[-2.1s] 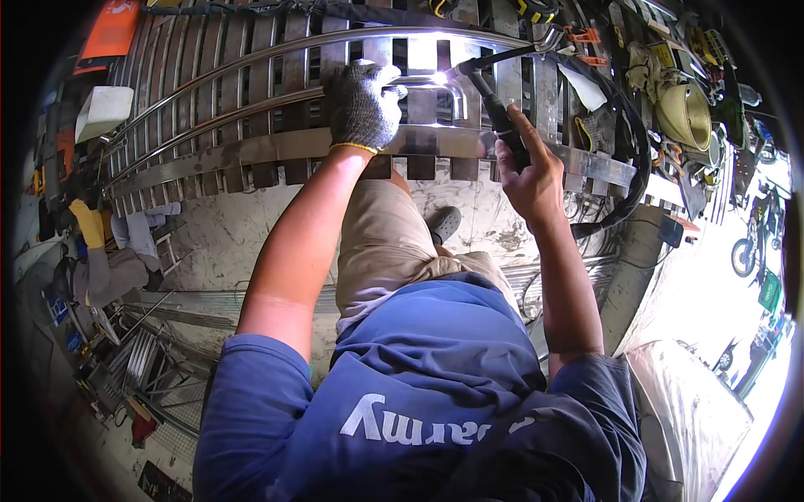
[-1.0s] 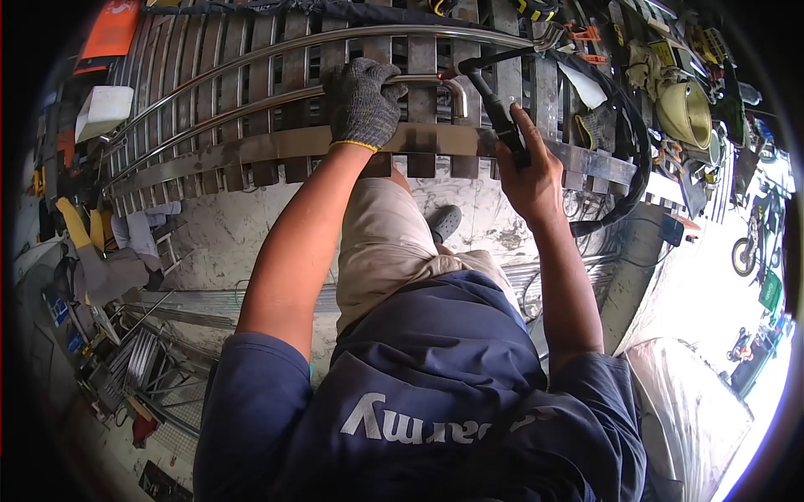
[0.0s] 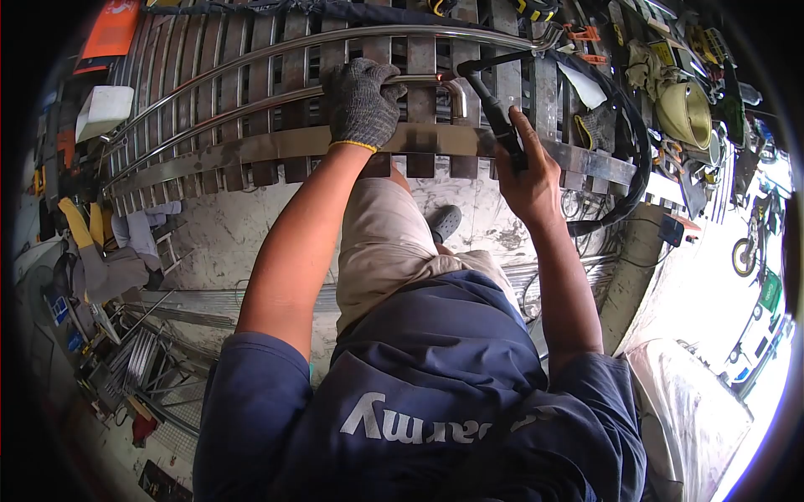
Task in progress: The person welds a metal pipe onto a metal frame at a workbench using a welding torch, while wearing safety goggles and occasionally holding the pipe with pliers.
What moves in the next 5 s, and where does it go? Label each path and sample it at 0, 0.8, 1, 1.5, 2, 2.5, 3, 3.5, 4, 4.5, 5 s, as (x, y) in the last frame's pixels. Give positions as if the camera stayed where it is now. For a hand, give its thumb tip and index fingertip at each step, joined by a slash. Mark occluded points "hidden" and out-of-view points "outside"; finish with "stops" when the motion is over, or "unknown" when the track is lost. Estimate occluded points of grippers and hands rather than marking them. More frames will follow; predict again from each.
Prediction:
black TIG welding torch: (492, 108) (491, 110) (490, 110) (490, 112) (489, 113) (488, 114) (489, 115) (489, 116) (487, 117) (486, 119) (554, 99)
right hand: (499, 147)/(513, 106) (497, 148)/(513, 108) (497, 148)/(510, 108) (499, 151)/(511, 110) (497, 151)/(510, 112) (494, 152)/(506, 114) (495, 151)/(509, 113) (497, 154)/(509, 115) (494, 154)/(507, 117) (492, 156)/(502, 119) (541, 127)/(586, 104)

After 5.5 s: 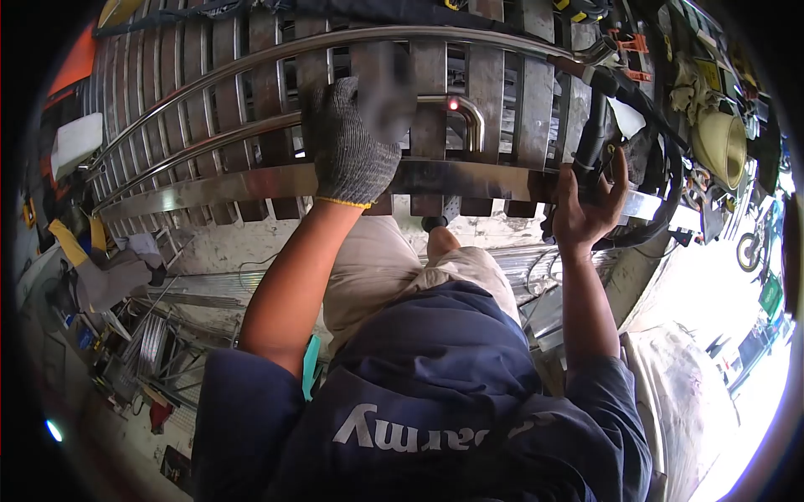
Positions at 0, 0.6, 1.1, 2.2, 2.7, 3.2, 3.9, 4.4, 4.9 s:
black TIG welding torch: (593, 132) (599, 130) (595, 131) (666, 324) (643, 281) (557, 160) (528, 143) stops
steel pipe with elbow end: (276, 122) (281, 115) (283, 122) (227, 168) (248, 136) (257, 131) (266, 127) stops
left hand: (398, 114)/(393, 91) (404, 114)/(398, 91) (405, 114)/(408, 93) (410, 92)/(395, 76) (409, 104)/(399, 86) stops
right hand: (565, 167)/(622, 148) (569, 170)/(609, 150) (565, 167)/(614, 151) (630, 338)/(683, 327) (616, 323)/(669, 300) (563, 224)/(598, 170) (535, 200)/(565, 147) (534, 198)/(561, 145) (532, 200)/(558, 147)

